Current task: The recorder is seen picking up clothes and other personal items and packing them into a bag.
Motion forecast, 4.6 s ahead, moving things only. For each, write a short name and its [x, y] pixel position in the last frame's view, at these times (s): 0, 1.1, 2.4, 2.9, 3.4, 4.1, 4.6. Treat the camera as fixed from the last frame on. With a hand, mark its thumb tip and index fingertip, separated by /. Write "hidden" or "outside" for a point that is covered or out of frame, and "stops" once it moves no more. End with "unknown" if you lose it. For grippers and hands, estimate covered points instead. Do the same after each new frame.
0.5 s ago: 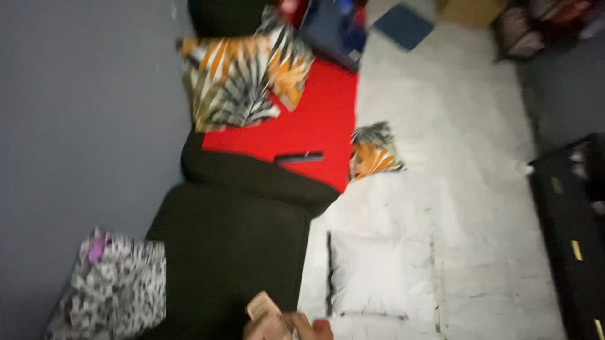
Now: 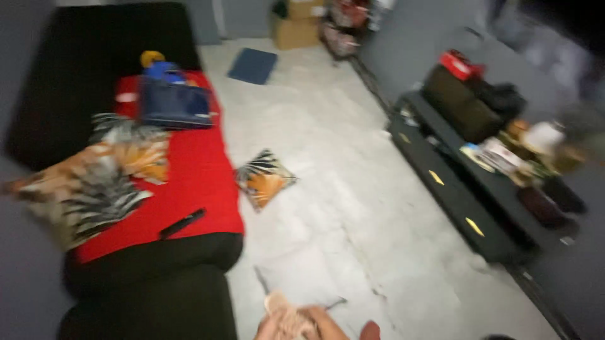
beige hairbrush: [282, 312] [404, 105] outside hidden hidden hidden hidden
left hand: [294, 303]/[299, 301] [391, 115]/[393, 121] outside outside outside outside outside
right hand: [324, 333]/[321, 315] [432, 101]/[432, 95] outside outside outside outside outside

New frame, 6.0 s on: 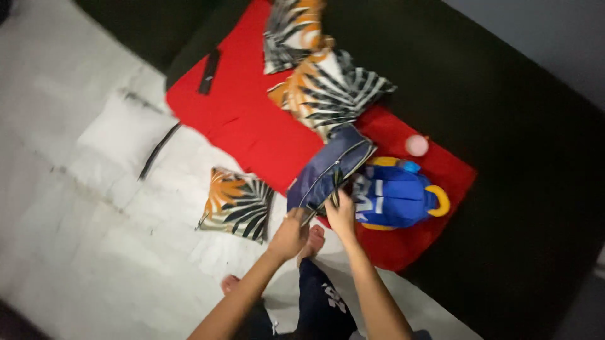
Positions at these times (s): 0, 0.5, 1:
navy blue zippered document bag: [328, 172] [188, 286] outside
left hand: [308, 232]/[308, 215] [127, 311]/[92, 280] outside
right hand: [330, 198]/[333, 198] [162, 286]/[173, 286] outside

